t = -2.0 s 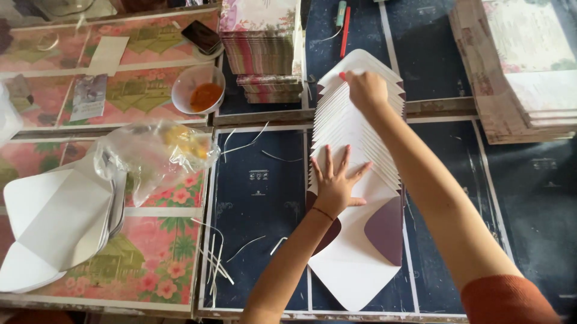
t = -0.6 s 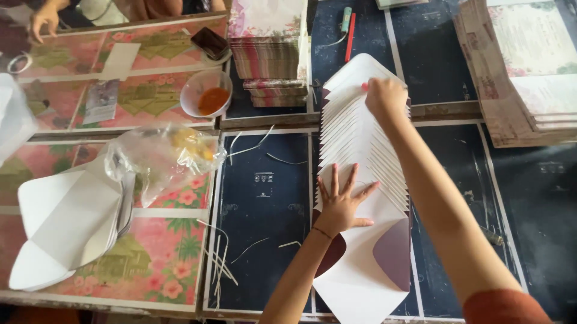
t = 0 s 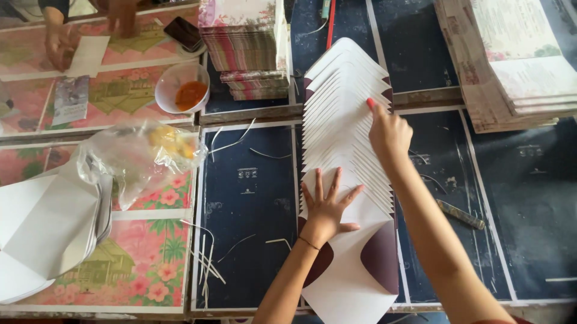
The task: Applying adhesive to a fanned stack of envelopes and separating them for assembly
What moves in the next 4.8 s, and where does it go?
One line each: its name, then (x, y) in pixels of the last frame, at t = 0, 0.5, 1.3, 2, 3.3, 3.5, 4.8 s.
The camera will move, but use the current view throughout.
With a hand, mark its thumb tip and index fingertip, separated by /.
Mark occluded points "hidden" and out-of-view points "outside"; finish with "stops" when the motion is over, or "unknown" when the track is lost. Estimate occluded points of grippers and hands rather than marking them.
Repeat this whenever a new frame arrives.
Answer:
red stick tool: (371, 104) (333, 81) (353, 62) (339, 47) (344, 177) (368, 168) (489, 214)
fanned stack of envelopes: (348, 180) (346, 181) (347, 176) (346, 167) (346, 184) (346, 189) (347, 184)
left hand: (358, 227)/(361, 187) (357, 230)/(360, 187) (351, 219)/(353, 167) (350, 211)/(353, 154) (353, 226)/(342, 220) (364, 244)/(342, 224) (371, 262)/(356, 220)
right hand: (374, 116)/(375, 113) (336, 93)/(333, 89) (348, 80)/(359, 66) (346, 63)/(349, 52) (350, 185)/(350, 179) (372, 178)/(373, 171) (399, 212)/(400, 199)

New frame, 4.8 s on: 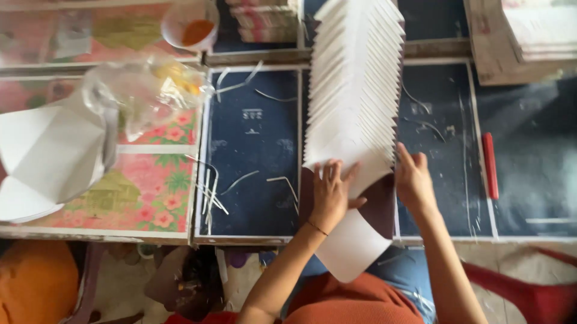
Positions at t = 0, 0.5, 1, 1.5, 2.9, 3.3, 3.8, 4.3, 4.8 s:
fanned stack of envelopes: (352, 131) (351, 133) (347, 135) (354, 134) (354, 122) (353, 113) (352, 113) (355, 125) (354, 129)
bunch of white adhesive backing strips: hidden hidden (376, 98) (417, 58) (374, 13) (336, 68) outside (381, 36) (323, 138)
left hand: (370, 204)/(359, 165) (369, 200)/(360, 162) (364, 199)/(358, 161) (350, 163)/(353, 154) (344, 141)/(359, 112) (349, 141)/(361, 114) (329, 156)/(359, 120) (366, 151)/(355, 140) (346, 197)/(356, 183)
right hand: (400, 160)/(403, 148) (377, 183)/(381, 167) (388, 92)/(389, 84) (430, 64)/(436, 45) (388, 18)/(386, 12) (342, 63)/(341, 60) outside (391, 42)/(384, 23) (331, 143)/(321, 124)

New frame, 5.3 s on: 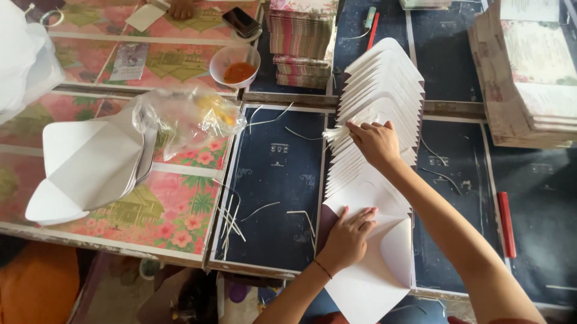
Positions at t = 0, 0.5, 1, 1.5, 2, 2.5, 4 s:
fanned stack of envelopes: (374, 176) (375, 173) (373, 172) (372, 169) (372, 175) (366, 162) (372, 164)
bunch of white adhesive backing strips: (350, 129) (362, 107) (374, 91) (349, 191) (390, 144) (564, 248) hidden
left hand: (361, 233)/(375, 223) (367, 237)/(377, 222) (367, 240)/(377, 223) (367, 252)/(368, 232) (368, 253)/(368, 231) (389, 230)/(367, 201) (384, 239)/(358, 192)
right hand: (350, 131)/(346, 121) (376, 111)/(365, 98) (380, 100)/(374, 84) (348, 201)/(344, 190) (393, 156)/(387, 142) (569, 260)/outside (422, 87)/(427, 76)

